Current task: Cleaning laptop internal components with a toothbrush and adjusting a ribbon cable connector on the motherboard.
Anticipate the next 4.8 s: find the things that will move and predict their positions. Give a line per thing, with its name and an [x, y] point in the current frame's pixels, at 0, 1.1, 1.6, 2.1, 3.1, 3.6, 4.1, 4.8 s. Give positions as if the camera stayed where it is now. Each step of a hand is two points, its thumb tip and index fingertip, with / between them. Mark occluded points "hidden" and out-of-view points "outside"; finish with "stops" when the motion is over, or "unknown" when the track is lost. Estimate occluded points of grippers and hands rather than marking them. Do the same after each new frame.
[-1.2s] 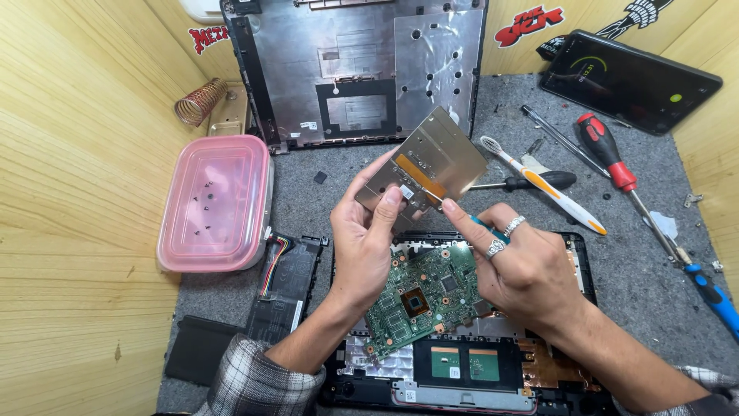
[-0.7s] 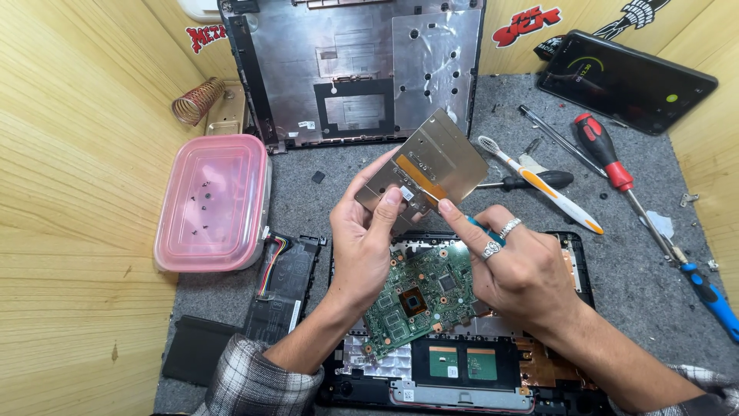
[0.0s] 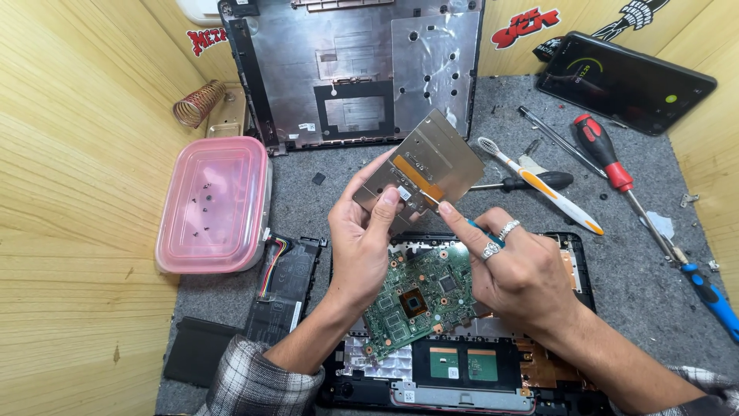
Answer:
metal heatsink plate with orange strip: [421, 172] [425, 175] [424, 175] [425, 177] [426, 177] [427, 179] [424, 179] [433, 186]
left hand: [395, 189]/[394, 155] [400, 193]/[399, 158] [399, 191]/[398, 158] [400, 191]/[399, 158] [401, 192]/[400, 158] [404, 194]/[402, 159] [400, 194]/[400, 161] [409, 200]/[407, 167]

